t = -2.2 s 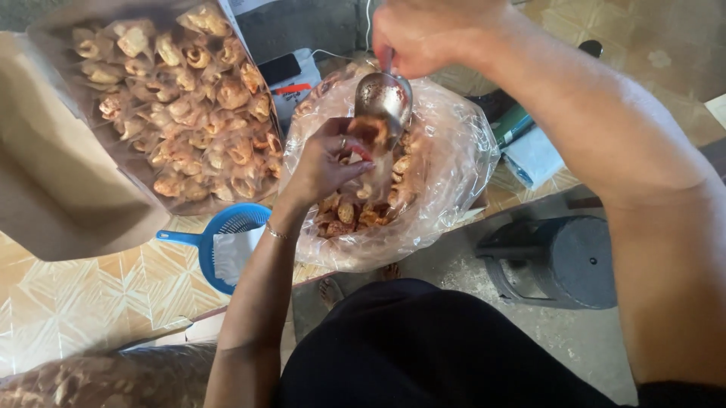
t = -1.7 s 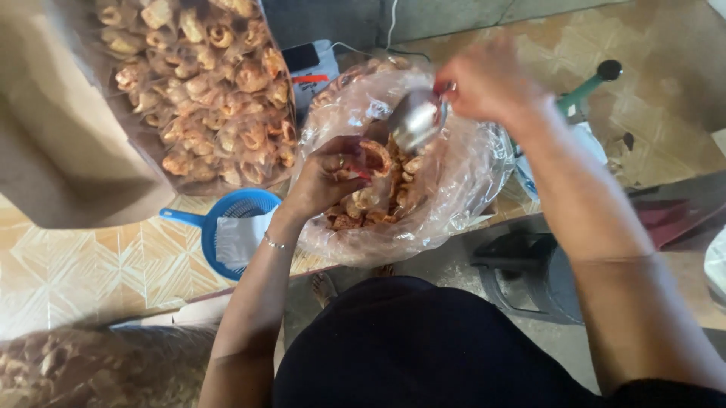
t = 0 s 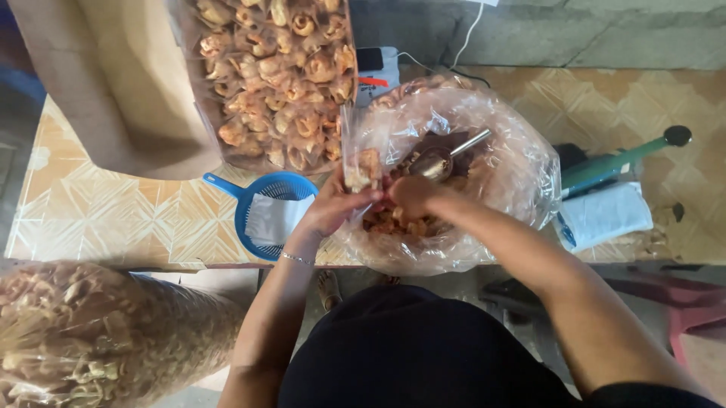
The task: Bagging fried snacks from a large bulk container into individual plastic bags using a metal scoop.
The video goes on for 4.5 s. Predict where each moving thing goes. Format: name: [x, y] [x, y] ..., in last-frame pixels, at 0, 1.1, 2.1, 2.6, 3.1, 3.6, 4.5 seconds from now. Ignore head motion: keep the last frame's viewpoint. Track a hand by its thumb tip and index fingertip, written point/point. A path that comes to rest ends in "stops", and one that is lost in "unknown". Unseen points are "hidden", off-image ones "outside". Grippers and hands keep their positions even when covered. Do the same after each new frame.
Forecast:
small clear plastic snack bag: [362, 159] [372, 157] [366, 161] [378, 168] outside outside hidden
left hand: [381, 200]/[369, 165] [362, 149]/[375, 155] [392, 204]/[375, 166] [391, 205]/[385, 169] [282, 125]/[241, 86] [326, 258]/[301, 209] [293, 219]/[294, 215]
right hand: [399, 214]/[402, 205] [419, 64]/[397, 90] [385, 209]/[383, 199] [408, 172]/[387, 133] outside outside [443, 166]/[440, 151]

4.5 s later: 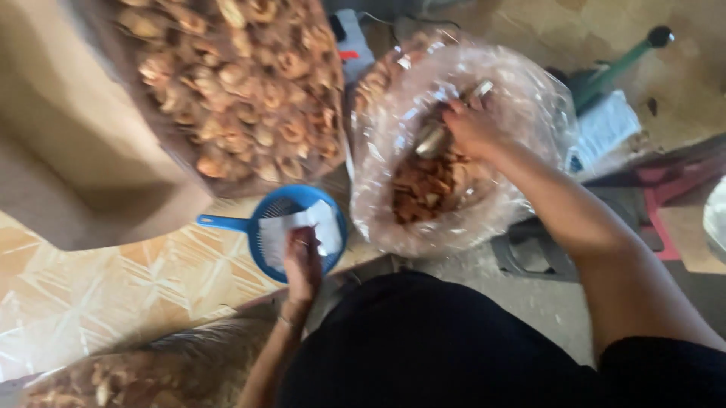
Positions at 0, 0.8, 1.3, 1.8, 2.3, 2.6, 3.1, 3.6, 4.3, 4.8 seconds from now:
metal scoop: [437, 136] [415, 142] [405, 158] [421, 148] [444, 118] [461, 80] [449, 99] [446, 96] [445, 142] [445, 142]
small clear plastic snack bag: hidden [313, 230] [343, 189] [433, 203] [425, 172] [456, 167] [470, 176] [466, 162] [464, 140] [454, 146]
left hand: [315, 238]/[314, 234] [313, 219]/[309, 213] [350, 199]/[344, 202] [425, 187]/[426, 183] [419, 162]/[413, 165] [457, 164]/[459, 161] [473, 166]/[479, 157] [464, 168]/[463, 165] [495, 170]/[464, 88] [470, 193]/[437, 155]
right hand: [449, 136]/[440, 120] [425, 142]/[418, 141] [425, 150]/[414, 144] [475, 131]/[465, 121] [508, 114]/[494, 106] [542, 65]/[523, 52] [523, 70]/[500, 67] [523, 74]/[526, 73] [463, 137]/[470, 125] [477, 135]/[469, 125]

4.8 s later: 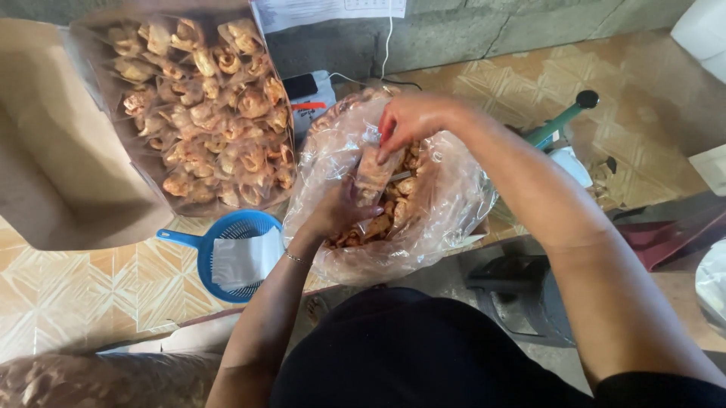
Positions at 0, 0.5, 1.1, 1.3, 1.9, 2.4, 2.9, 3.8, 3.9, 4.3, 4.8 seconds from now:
small clear plastic snack bag: [373, 172] [389, 175] [382, 175] [378, 181] [342, 184] [190, 26] outside [174, 20] [188, 29] hidden hidden
left hand: [387, 216]/[366, 181] [381, 224]/[384, 172] [382, 218]/[389, 180] [383, 226]/[393, 183] [359, 207]/[358, 188] [221, 190]/[221, 178] [254, 228]/[244, 211] [162, 42]/[159, 38] [164, 49]/[159, 39] [193, 112]/[161, 77] [301, 278]/[284, 240]
right hand: [386, 161]/[384, 154] [421, 167]/[385, 144] [405, 158]/[384, 156] [406, 160]/[389, 175] [349, 178]/[330, 173] [214, 25]/[207, 29] outside [182, 28]/[185, 31] [196, 36]/[200, 40] [222, 68]/[204, 66] [407, 178]/[401, 155]

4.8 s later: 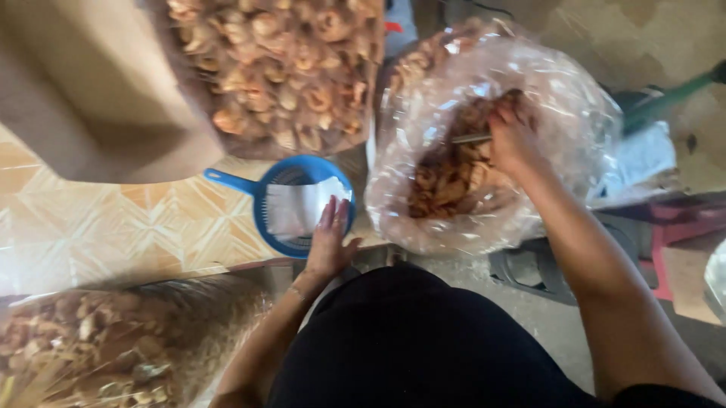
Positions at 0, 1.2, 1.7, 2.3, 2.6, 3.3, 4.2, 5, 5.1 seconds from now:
metal scoop: [471, 138] [421, 142] [427, 165] [485, 137] [543, 93] [523, 105] [506, 126] [486, 147] [486, 147]
small clear plastic snack bag: hidden [300, 215] [360, 166] [442, 178] [491, 171] [477, 178] [456, 180] [452, 133] [438, 148]
left hand: [359, 242]/[344, 200] [304, 215]/[286, 205] [358, 151]/[349, 159] [450, 164]/[443, 160] [491, 168]/[496, 160] [489, 162]/[496, 144] [460, 189]/[466, 183] [475, 193]/[453, 139] [470, 203]/[446, 135]
right hand: [489, 145]/[486, 115] [427, 143]/[419, 137] [455, 161]/[442, 153] [547, 145]/[532, 130] [636, 85]/[613, 68] [592, 72]/[558, 72] [565, 134]/[562, 119] [540, 104]/[541, 86] [492, 120]/[491, 113]

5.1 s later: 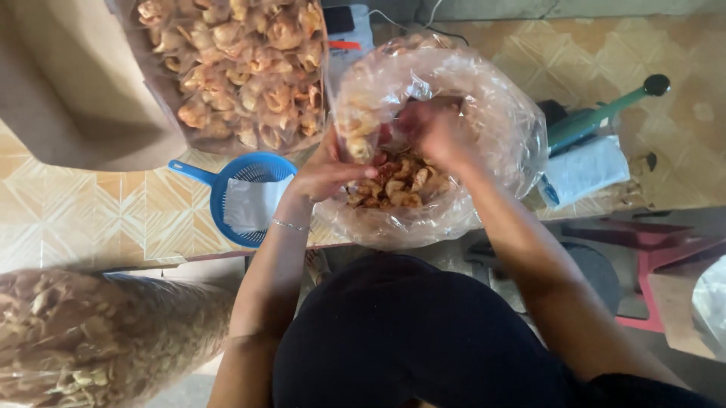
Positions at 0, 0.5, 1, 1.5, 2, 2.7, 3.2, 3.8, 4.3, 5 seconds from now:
metal scoop: [422, 140] [422, 140] [422, 140] [422, 140] [422, 140] hidden hidden hidden [425, 140] [380, 140]
small clear plastic snack bag: [357, 127] [371, 123] [413, 132] [346, 127] outside outside outside hidden hidden hidden
left hand: [386, 178]/[369, 118] [376, 193]/[359, 116] [404, 201]/[400, 122] [372, 151]/[357, 121] outside outside outside [256, 123]/[232, 82] [297, 228]/[299, 203] [285, 217]/[286, 217]
right hand: [414, 108]/[415, 102] [335, 177]/[338, 161] [456, 113]/[445, 103] [349, 123]/[343, 120] outside outside outside outside [436, 157]/[432, 131] [387, 142]/[384, 135]

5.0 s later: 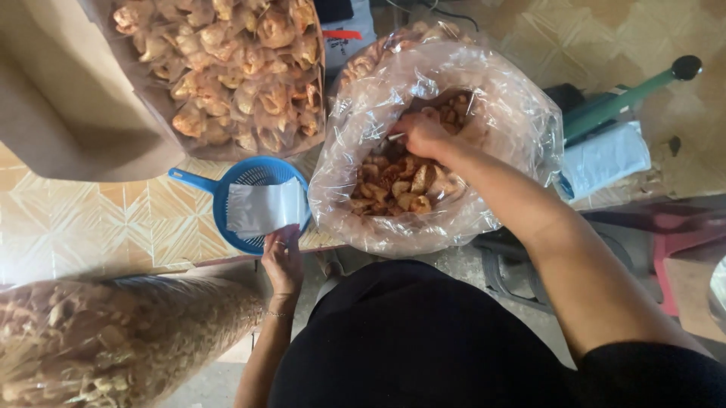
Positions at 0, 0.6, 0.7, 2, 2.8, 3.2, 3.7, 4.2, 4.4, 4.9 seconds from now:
metal scoop: [392, 141] [391, 159] [401, 155] [480, 96] [472, 109] [459, 129] [427, 152] stops
small clear plastic snack bag: hidden [272, 182] [292, 166] [435, 171] [425, 171] [410, 172] [411, 143] [382, 170] [367, 157] [360, 174]
left hand: [296, 230]/[297, 230] [263, 176]/[260, 170] [285, 162]/[276, 162] [445, 152]/[448, 143] [426, 172]/[423, 164] [409, 169]/[413, 162] [437, 192]/[411, 96] [402, 231]/[395, 154] [367, 194]/[364, 137] [343, 177]/[365, 157]
right hand: [399, 143]/[396, 135] [400, 159]/[393, 154] [416, 148]/[409, 144] [519, 64]/[509, 55] [506, 79]/[493, 77] [496, 124]/[491, 119] [407, 127]/[412, 122] [389, 183]/[388, 176] [393, 213]/[387, 198] [377, 139]/[366, 147]

